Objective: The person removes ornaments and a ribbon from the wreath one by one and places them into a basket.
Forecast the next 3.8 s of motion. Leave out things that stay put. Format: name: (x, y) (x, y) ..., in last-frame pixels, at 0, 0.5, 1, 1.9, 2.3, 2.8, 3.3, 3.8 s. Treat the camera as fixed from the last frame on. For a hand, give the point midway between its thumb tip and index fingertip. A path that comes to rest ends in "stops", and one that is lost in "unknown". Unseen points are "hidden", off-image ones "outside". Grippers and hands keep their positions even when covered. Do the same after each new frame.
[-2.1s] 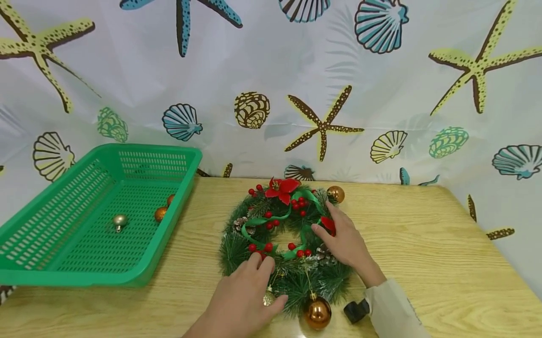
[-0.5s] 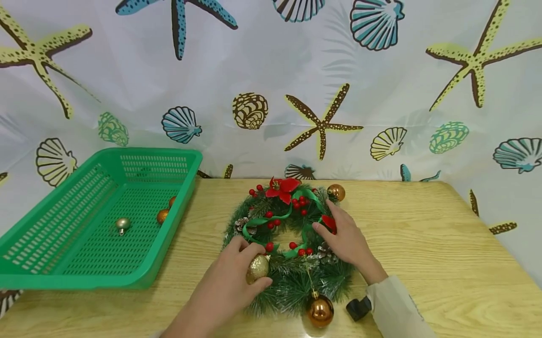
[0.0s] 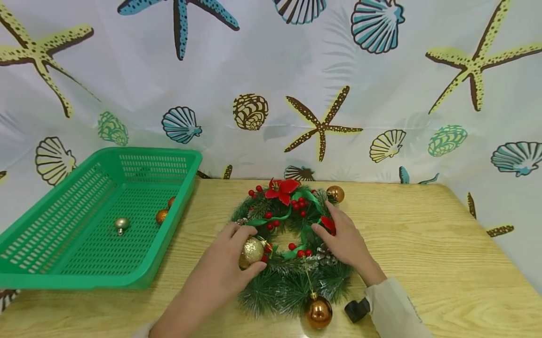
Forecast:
gold glitter ball ornament: (252, 252) (192, 217) (151, 202) (122, 211) (123, 216) (126, 223) (131, 228) (150, 241)
left hand: (249, 240) (198, 210) (159, 196) (133, 204) (134, 208) (137, 215) stops

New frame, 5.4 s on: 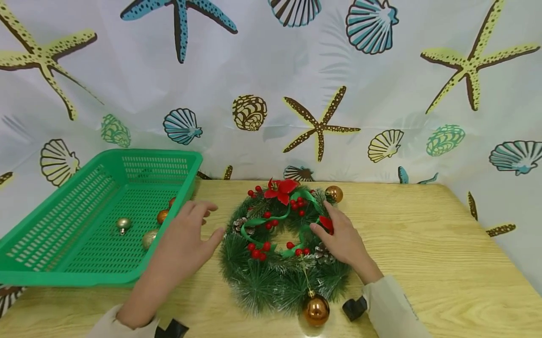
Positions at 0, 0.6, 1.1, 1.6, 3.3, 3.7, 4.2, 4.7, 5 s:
left hand: (213, 213) (268, 241) (294, 268) (304, 287) (301, 299) (302, 298) (303, 300) (302, 299) (302, 290)

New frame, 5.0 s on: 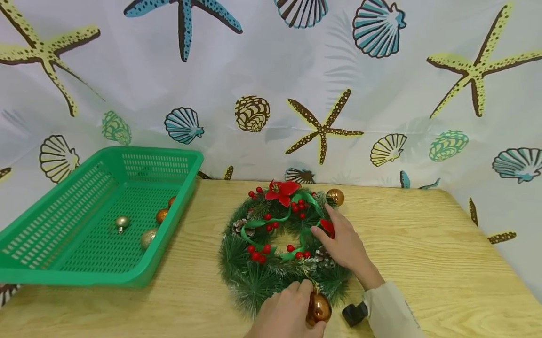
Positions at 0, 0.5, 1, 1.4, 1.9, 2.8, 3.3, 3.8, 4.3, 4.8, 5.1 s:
large shiny copper ball ornament: (317, 308) (307, 293) (286, 257) (265, 238) (229, 214) (152, 169) (142, 165) (135, 174) (140, 185) (143, 185) (145, 185)
left hand: (300, 296) (294, 282) (275, 249) (256, 233) (225, 209) (145, 168) (139, 166) (131, 176) (135, 188) stops

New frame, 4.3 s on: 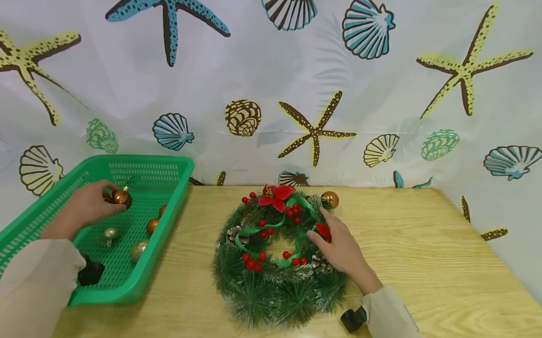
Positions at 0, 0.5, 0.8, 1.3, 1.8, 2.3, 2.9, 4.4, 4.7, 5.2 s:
large shiny copper ball ornament: (120, 199) (122, 200) (123, 201) (134, 195) stops
left hand: (124, 196) (124, 197) (124, 198) (124, 197) (126, 187) (140, 171) (179, 156) (290, 187) (295, 193) (293, 196)

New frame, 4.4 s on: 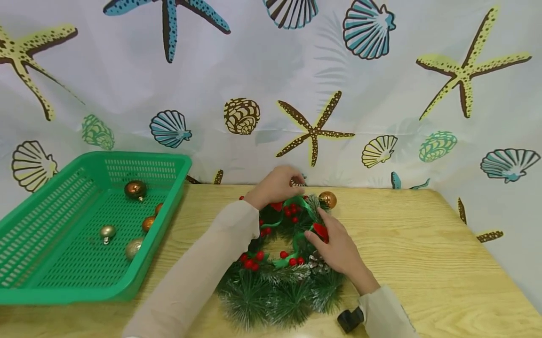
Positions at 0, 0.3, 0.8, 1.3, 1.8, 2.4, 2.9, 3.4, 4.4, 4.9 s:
shiny copper ball ornament: (327, 200) (327, 200) (327, 200) (326, 199) (313, 188) (267, 178) (229, 179) (194, 176) (138, 196) (131, 214)
left hand: (288, 186) (293, 193) (291, 195) (287, 194) (278, 180) (252, 163) (223, 152) (185, 144) (124, 167) (125, 179)

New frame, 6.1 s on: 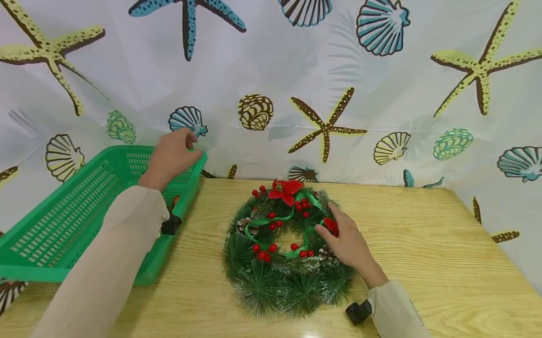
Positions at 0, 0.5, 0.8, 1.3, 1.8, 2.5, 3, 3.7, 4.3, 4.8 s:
small orange ball ornament: hidden hidden hidden hidden hidden hidden hidden (301, 165) (298, 159) (290, 162)
left hand: (194, 150) (252, 148) (280, 158) (289, 178) (291, 181) (291, 186) (291, 184) (292, 173) (291, 169) (282, 175)

